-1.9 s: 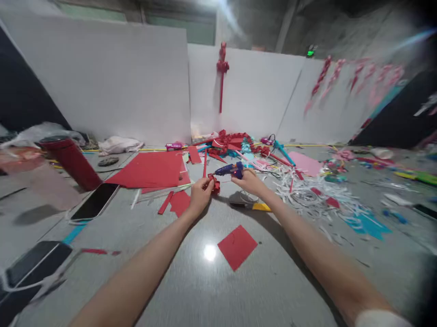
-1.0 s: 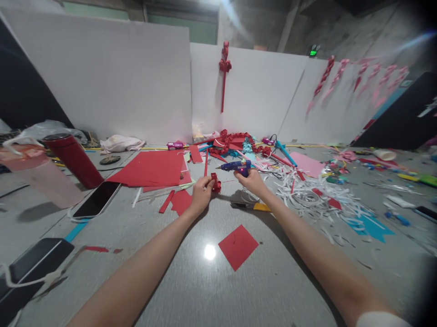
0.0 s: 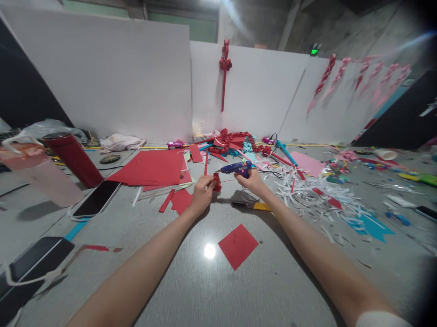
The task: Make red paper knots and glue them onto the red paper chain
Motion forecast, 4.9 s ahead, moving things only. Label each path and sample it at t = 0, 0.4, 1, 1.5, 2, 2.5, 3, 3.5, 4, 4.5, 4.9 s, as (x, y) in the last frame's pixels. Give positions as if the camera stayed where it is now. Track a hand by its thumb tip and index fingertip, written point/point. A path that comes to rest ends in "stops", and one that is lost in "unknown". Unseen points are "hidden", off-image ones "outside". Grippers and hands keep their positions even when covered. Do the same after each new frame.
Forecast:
blue hot glue gun: (237, 168) (236, 169) (235, 174) (235, 178) (235, 180) (231, 174) stops
right hand: (235, 176)/(243, 181) (234, 176)/(243, 181) (235, 179)/(235, 180) (238, 181)/(233, 176) (246, 186)/(237, 177) (219, 177)/(216, 176) (223, 181)/(220, 181) (223, 181)/(221, 183) (221, 181)/(218, 185) (219, 183)/(217, 185) (222, 183)/(225, 190)

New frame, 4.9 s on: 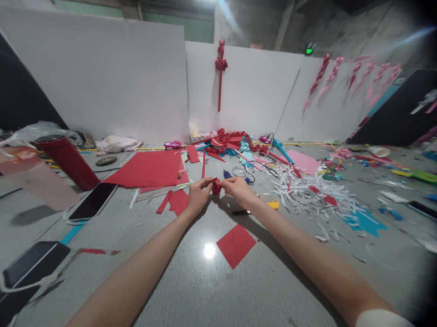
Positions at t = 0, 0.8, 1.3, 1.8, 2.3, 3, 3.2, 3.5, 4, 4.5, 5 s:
right hand: (219, 183)/(223, 189) (221, 185)/(226, 190) (222, 186)/(224, 189) (220, 182)/(226, 188) (220, 180)/(220, 185) (220, 179)/(219, 186) (220, 179)/(219, 185) (221, 179)/(220, 184) (226, 173)/(228, 180) (237, 166)/(235, 172) (237, 166)/(242, 176)

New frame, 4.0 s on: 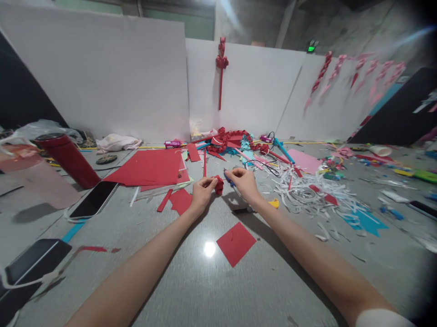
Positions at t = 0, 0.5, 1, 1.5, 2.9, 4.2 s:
right hand: (226, 172)/(229, 179) (237, 165)/(236, 171) (238, 165)/(243, 175) (227, 174)/(224, 174) (219, 178)/(222, 184) (223, 177)/(224, 182)

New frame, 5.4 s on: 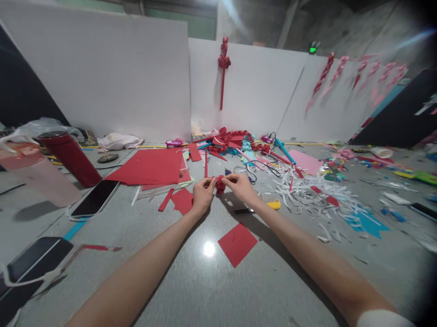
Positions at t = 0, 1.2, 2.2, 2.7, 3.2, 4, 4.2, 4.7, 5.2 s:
red paper knot chain: (220, 184) (220, 185) (219, 185) (217, 186) (215, 184) (195, 150) (192, 149) (196, 176) (196, 176)
left hand: (217, 178)/(218, 183) (220, 181)/(221, 182) (219, 183)/(220, 185) (212, 180)/(212, 182) (206, 177)/(208, 186) (199, 181)/(196, 176) (198, 181)/(195, 176) (210, 184)/(212, 180) (215, 214)/(222, 212)
right hand: (222, 180)/(221, 184) (222, 181)/(222, 184) (221, 183)/(220, 186) (219, 183)/(219, 187) (219, 180)/(219, 183) (201, 134)/(203, 139) (199, 142)/(199, 144) (216, 188)/(214, 191) (232, 236)/(232, 225)

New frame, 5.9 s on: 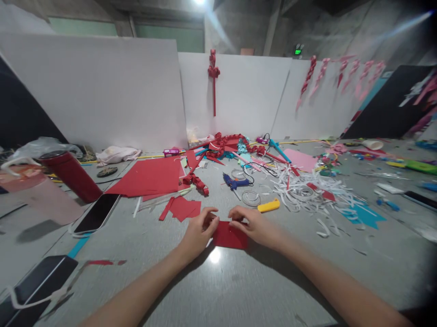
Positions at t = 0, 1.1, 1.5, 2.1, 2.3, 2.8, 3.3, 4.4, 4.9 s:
small red paper rectangle: (230, 235) (212, 209) (212, 210) (227, 223) stops
thin white tape roll: (251, 199) (256, 203) (233, 200) (224, 212) (224, 214) (222, 216) (230, 203) (224, 216) (223, 217)
left hand: (217, 219)/(219, 215) (206, 206)/(202, 213) (203, 206)/(204, 203) (194, 205)/(195, 203) (159, 202)/(155, 209) (189, 206)/(191, 214) (223, 203)/(225, 208) (232, 215)/(235, 220) (234, 220)/(235, 219)
right hand: (231, 225)/(231, 223) (256, 211)/(256, 210) (242, 209)/(237, 210) (236, 226)/(228, 224) (237, 226)/(228, 226) (235, 230)/(226, 228) (237, 210)/(242, 194) (230, 230)/(228, 215) (233, 229)/(227, 219)

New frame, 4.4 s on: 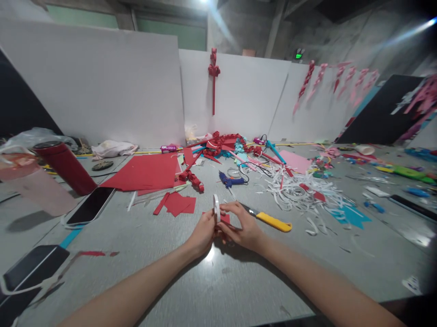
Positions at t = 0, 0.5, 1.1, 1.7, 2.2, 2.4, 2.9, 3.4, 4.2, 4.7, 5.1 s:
small red paper rectangle: (224, 219) (224, 219) (224, 219) (224, 219) (224, 219) (224, 219) (224, 219) (210, 218) (215, 213) (219, 217) (217, 221)
thin white tape roll: (216, 211) (216, 212) (218, 211) (222, 213) (222, 214) (223, 214) (226, 214) (239, 200) (231, 205) (232, 208) (228, 213)
left hand: (225, 211)/(228, 216) (227, 215)/(228, 215) (225, 215)/(226, 215) (221, 215)/(224, 209) (221, 212)/(224, 209) (221, 212)/(224, 209) (215, 208)/(220, 205) (214, 220)/(202, 211) (222, 222)/(213, 207) (215, 211)/(215, 220) (214, 213)/(214, 203)
right hand: (222, 225)/(221, 210) (225, 224)/(219, 214) (223, 227)/(219, 218) (234, 221)/(228, 218) (236, 222)/(228, 218) (239, 222)/(228, 218) (235, 216)/(229, 214) (235, 207)/(242, 214) (229, 211)/(233, 216) (227, 214)/(231, 220) (226, 221)/(229, 227)

